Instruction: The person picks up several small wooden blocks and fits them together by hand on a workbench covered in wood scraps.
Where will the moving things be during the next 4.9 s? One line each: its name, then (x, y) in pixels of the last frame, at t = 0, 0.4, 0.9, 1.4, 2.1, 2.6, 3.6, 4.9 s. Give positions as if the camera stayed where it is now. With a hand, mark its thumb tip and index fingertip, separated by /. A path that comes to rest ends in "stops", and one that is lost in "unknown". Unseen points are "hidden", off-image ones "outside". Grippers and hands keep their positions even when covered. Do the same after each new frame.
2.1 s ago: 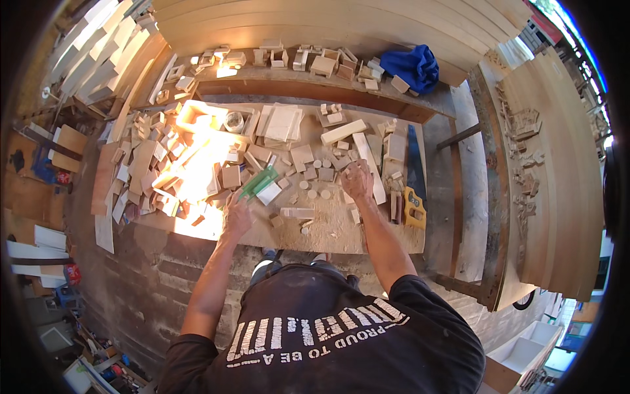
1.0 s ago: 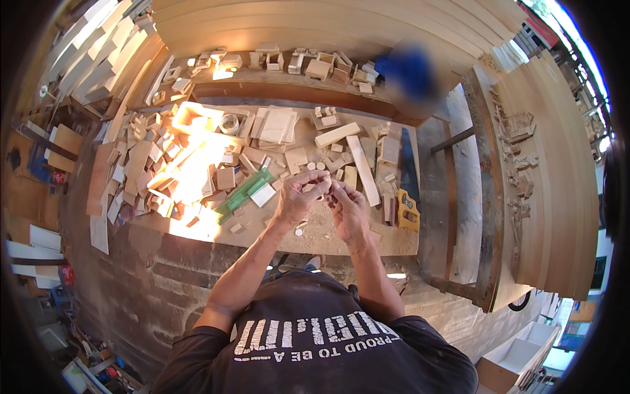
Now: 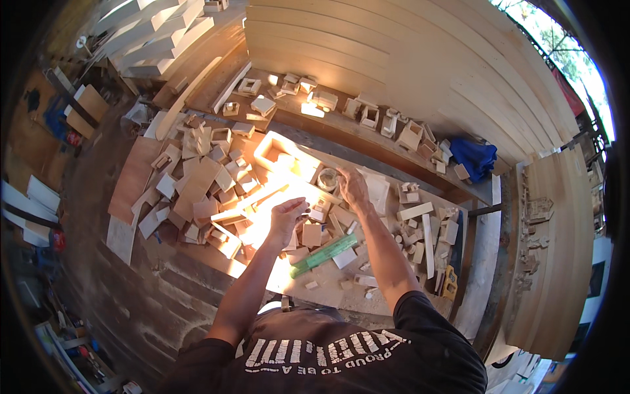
small wooden block: (306, 205) (319, 188) (323, 190) (324, 190) (372, 220) (374, 224) (372, 223) (318, 191)
thin glue applicator stick: hidden (331, 178) (333, 179) (345, 185) (383, 225) (392, 227) (391, 230) (330, 177)
left hand: (305, 204)/(305, 199) (321, 199)/(322, 182) (324, 198)/(325, 185) (320, 191)/(324, 183) (364, 228)/(369, 211) (368, 233)/(372, 216) (367, 230)/(372, 215) (323, 195)/(325, 189)
right hand: (339, 177)/(341, 169) (335, 178)/(336, 174) (334, 181)/(335, 179) (362, 190)/(357, 185) (393, 227)/(389, 223) (403, 232)/(401, 227) (404, 238)/(402, 233) (333, 177)/(335, 178)

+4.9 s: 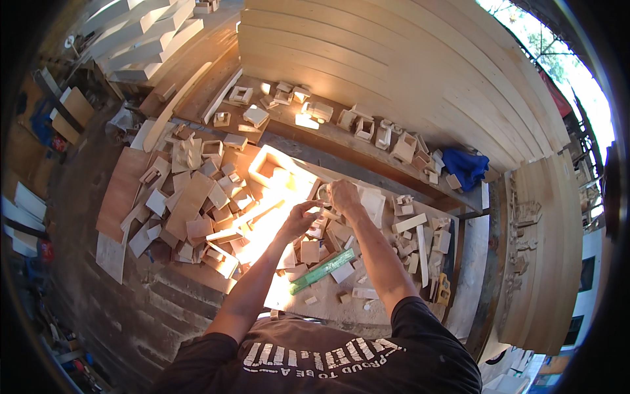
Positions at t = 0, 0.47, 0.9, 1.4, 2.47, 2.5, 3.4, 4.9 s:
small wooden block: (317, 208) (317, 208) (329, 207) (329, 211) (359, 231) (361, 233) (298, 261) hidden
thin glue applicator stick: (328, 192) (333, 189) (349, 206) (352, 205) hidden hidden hidden hidden
left hand: (322, 212)/(324, 206) (321, 211)/(323, 204) (328, 211)/(329, 203) (328, 216)/(330, 206) (355, 235)/(358, 226) (359, 237)/(361, 228) (292, 265)/(295, 255) (350, 294)/(355, 279)
right hand: (331, 193)/(332, 193) (340, 186)/(341, 185) (362, 207)/(361, 206) (369, 207)/(367, 206) (377, 254)/(368, 230) (378, 258)/(367, 234) (329, 207)/(326, 205) (371, 292)/(373, 287)

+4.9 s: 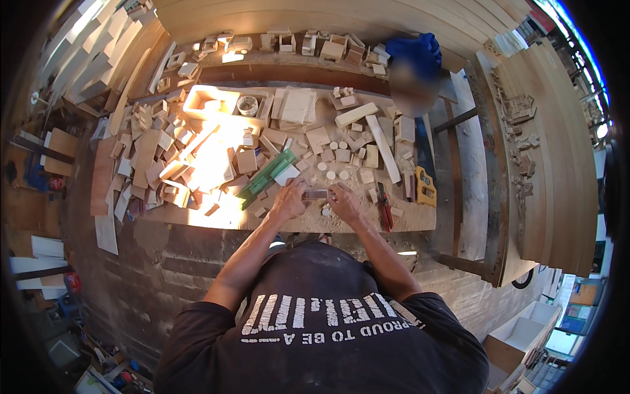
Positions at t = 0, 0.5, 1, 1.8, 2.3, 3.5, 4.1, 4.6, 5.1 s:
wooden toy car body: (315, 195) (315, 196) (319, 194) (341, 139) (351, 136) (344, 150) (345, 147) (342, 152) (342, 163)
left hand: (308, 203)/(309, 185) (302, 202)/(310, 185) (304, 201)/(309, 185) (343, 155)/(346, 143) (352, 150)/(351, 138) (346, 167)/(347, 153) (343, 162)/(347, 147) (344, 170)/(348, 153) (343, 179)/(346, 162)
right hand: (330, 197)/(331, 190) (328, 200)/(329, 190) (330, 203)/(330, 179) (370, 140)/(364, 129) (367, 140)/(367, 128) (367, 158)/(367, 148) (377, 152)/(374, 141) (363, 161)/(364, 152) (360, 169)/(359, 161)

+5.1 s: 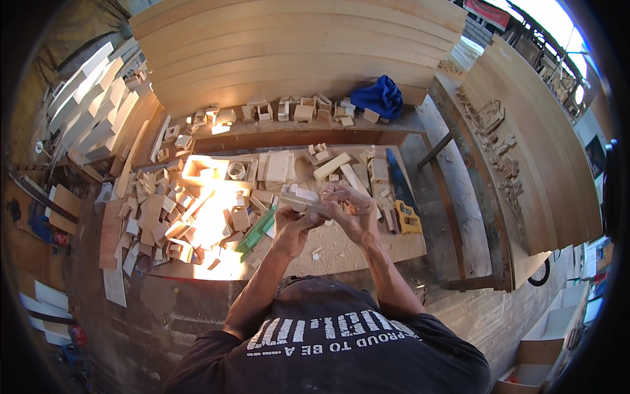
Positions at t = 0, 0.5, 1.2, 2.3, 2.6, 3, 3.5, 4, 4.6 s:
wooden toy car body: (305, 200) (305, 199) (306, 195) (305, 184) (316, 180) (323, 169) (322, 169) (322, 166) (322, 179)
left hand: (314, 216)/(315, 202) (313, 210)/(315, 195) (313, 210)/(315, 194) (313, 195)/(314, 189) (318, 192)/(319, 182) (301, 162)/(306, 158) (304, 164)/(308, 159) (311, 175)/(304, 148) (304, 174)/(312, 171)
right hand: (326, 205)/(325, 199) (324, 205)/(328, 183) (324, 201)/(332, 182) (325, 202)/(335, 175) (336, 187)/(343, 168) (343, 178)/(351, 160) (341, 178)/(348, 161) (343, 176)/(350, 159) (341, 191)/(350, 164)

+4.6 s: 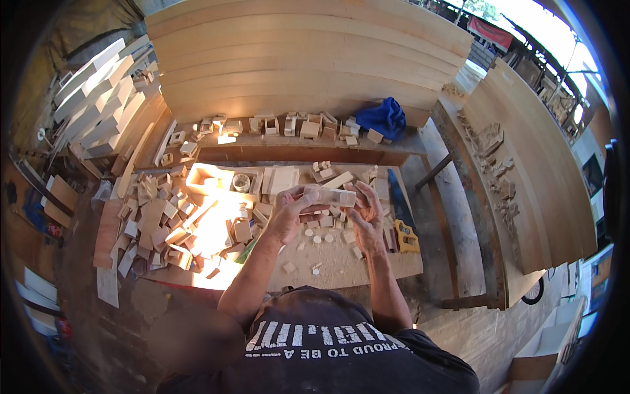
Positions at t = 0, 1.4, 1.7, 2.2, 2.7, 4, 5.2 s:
wooden toy car body: (330, 197) (329, 201) (329, 203) (330, 206) (333, 211) (332, 219) (335, 217)
left hand: (313, 191)/(320, 188) (314, 205)/(318, 191) (315, 207)/(317, 194) (320, 214)/(320, 193) (322, 219)/(325, 198) (318, 228)/(320, 210) (318, 225)/(322, 209)
right hand: (347, 210)/(357, 183) (341, 207)/(344, 193) (341, 210)/(345, 195) (344, 222)/(352, 193) (346, 223)/(350, 205) (345, 229)/(348, 209) (346, 228)/(350, 206)

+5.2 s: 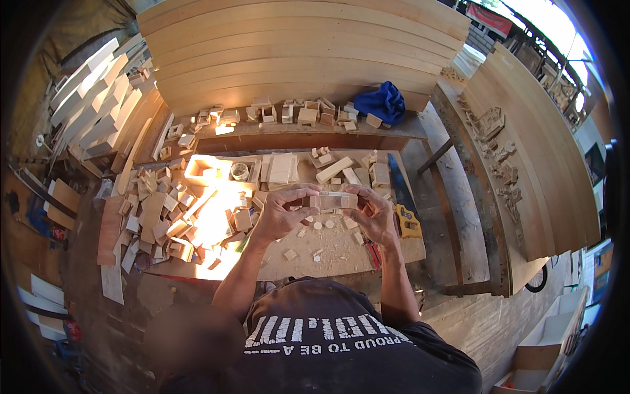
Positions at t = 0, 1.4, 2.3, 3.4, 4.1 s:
wooden toy car body: (333, 201) (328, 197) (325, 182) (323, 190) (329, 187)
left hand: (316, 210)/(319, 194) (315, 212)/(316, 179) (316, 192)/(315, 175) (309, 201)/(308, 177) (317, 205)/(325, 194)
right hand: (344, 212)/(348, 190) (343, 209)/(347, 187) (340, 189)/(344, 173) (345, 195)/(341, 176) (343, 209)/(348, 182)

